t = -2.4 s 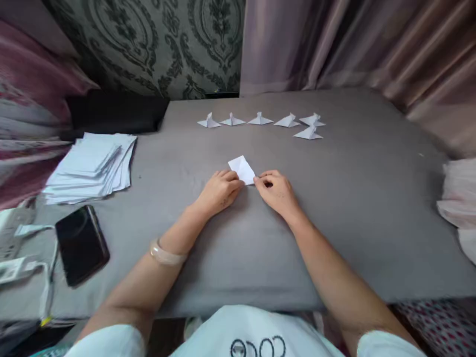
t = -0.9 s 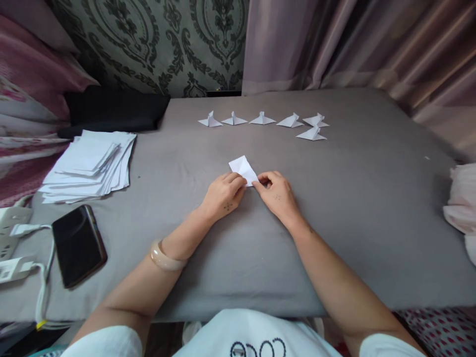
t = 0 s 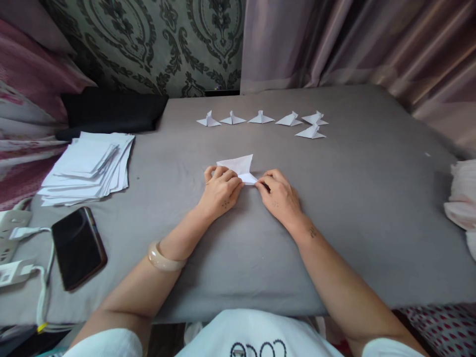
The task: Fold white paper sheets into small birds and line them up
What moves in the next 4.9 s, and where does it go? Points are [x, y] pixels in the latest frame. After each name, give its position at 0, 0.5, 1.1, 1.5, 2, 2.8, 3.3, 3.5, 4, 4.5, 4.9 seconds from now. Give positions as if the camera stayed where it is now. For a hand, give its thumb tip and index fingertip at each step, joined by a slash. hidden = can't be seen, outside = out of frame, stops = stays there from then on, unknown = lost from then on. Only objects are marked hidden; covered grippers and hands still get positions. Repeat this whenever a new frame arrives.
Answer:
left hand: [243, 183]/[242, 186] [244, 181]/[240, 173] [225, 180]/[235, 179] [240, 176]/[233, 161] [243, 184]/[246, 183] [247, 194]/[253, 186] [258, 201]/[260, 184] [254, 195]/[250, 188] [236, 182]/[244, 184] [238, 191]/[241, 195] [244, 188]/[241, 195]
right hand: [258, 184]/[257, 186] [259, 183]/[254, 183] [260, 188]/[245, 187] [259, 188]/[243, 183] [255, 186]/[251, 186] [259, 182]/[260, 186] [267, 182]/[262, 176] [259, 184]/[257, 181] [264, 177]/[253, 176] [261, 186]/[253, 187] [257, 186]/[254, 187]

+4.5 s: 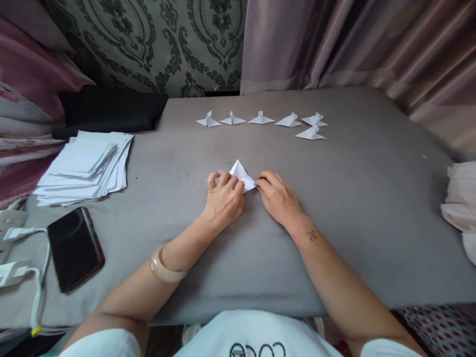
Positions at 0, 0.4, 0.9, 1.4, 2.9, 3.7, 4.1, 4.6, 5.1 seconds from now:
partly folded white paper bird: [242, 176] [241, 174] [241, 174] [241, 174] [242, 174] [242, 173] [242, 168] [245, 170] [248, 168]
left hand: [238, 192]/[241, 195] [244, 189]/[241, 195] [243, 186]/[240, 191] [245, 187]/[239, 190] [246, 194]/[246, 195] [247, 193]/[251, 191] [234, 178]/[239, 161] [243, 186]/[242, 188] [245, 179]/[247, 168]

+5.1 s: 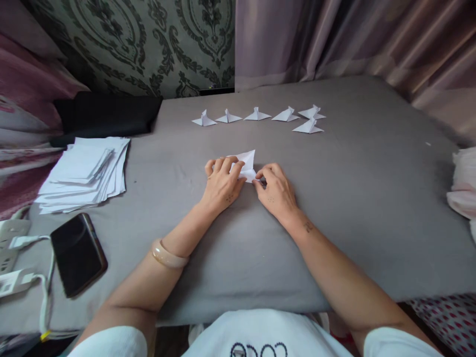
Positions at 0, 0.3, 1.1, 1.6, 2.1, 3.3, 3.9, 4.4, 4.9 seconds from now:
left hand: [243, 177]/[245, 166] [239, 180]/[241, 166] [233, 174]/[235, 168] [238, 179]/[242, 164] [239, 182]/[247, 171] [234, 189]/[256, 184] [238, 187]/[255, 184] [235, 175]/[238, 162] [236, 169]/[238, 158]
right hand: [257, 180]/[255, 179] [256, 183]/[245, 184] [257, 187]/[244, 180] [255, 188]/[242, 183] [249, 181]/[248, 181] [268, 178]/[266, 181] [264, 177]/[262, 179] [259, 177]/[256, 174] [261, 177]/[251, 175]

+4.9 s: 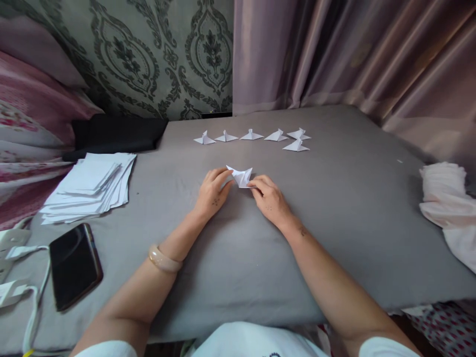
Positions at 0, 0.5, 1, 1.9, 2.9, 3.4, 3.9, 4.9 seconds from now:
partly folded white paper bird: [242, 178] [245, 186] [247, 190] [240, 183] [245, 187] [243, 193] [244, 194] [246, 188]
left hand: [232, 181]/[234, 172] [237, 184]/[242, 185] [244, 190]/[242, 195] [235, 183]/[232, 189] [241, 190]/[240, 189] [241, 189]/[236, 191] [242, 191]/[236, 192] [246, 195]/[240, 193]
right hand: [254, 189]/[246, 187] [256, 185]/[255, 182] [255, 183]/[260, 169] [251, 190]/[243, 186] [252, 187]/[250, 188] [254, 193]/[250, 192] [247, 191]/[251, 192] [247, 190]/[248, 188]

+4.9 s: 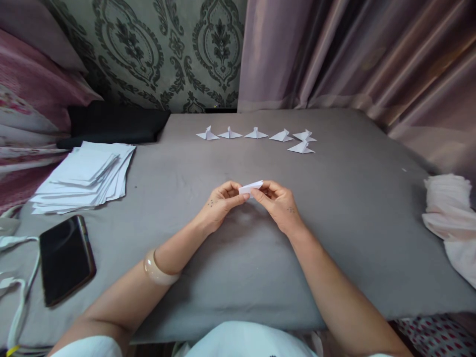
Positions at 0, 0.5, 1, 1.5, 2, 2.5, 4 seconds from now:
partly folded white paper bird: [250, 188] [250, 192] [253, 200] [248, 193] [247, 189] [244, 193] [242, 195]
left hand: [250, 197]/[243, 193] [254, 198]/[250, 201] [254, 202]/[250, 206] [250, 198]/[245, 199] [230, 171]/[245, 193] [243, 197]/[241, 197] [226, 195]/[238, 195]
right hand: [252, 191]/[252, 189] [252, 191]/[251, 191] [254, 189]/[251, 190] [261, 180]/[249, 189] [251, 192]/[252, 192] [245, 199]/[248, 194] [248, 198]/[246, 196]

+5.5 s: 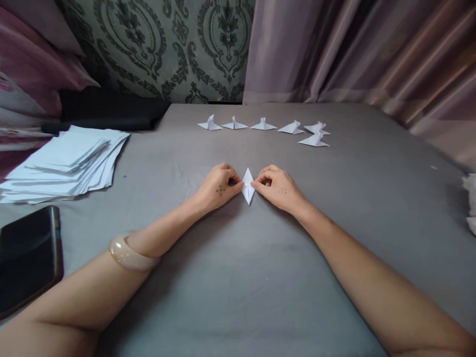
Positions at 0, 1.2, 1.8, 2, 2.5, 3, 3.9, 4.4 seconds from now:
partly folded white paper bird: [248, 185] [248, 187] [248, 186] [248, 189] [253, 175] [254, 173] [249, 178] [246, 191]
left hand: [242, 184]/[240, 187] [236, 196]/[246, 193] [243, 186]/[242, 183] [243, 187]/[241, 187] [255, 179]/[246, 169] [255, 181]/[250, 175] [242, 182]/[246, 180] [233, 195]/[243, 192]
right hand: [253, 183]/[257, 188] [263, 193]/[247, 188] [253, 184]/[255, 185] [253, 188]/[255, 188] [256, 176]/[260, 165] [257, 177]/[262, 170] [259, 177]/[251, 176] [261, 194]/[251, 194]

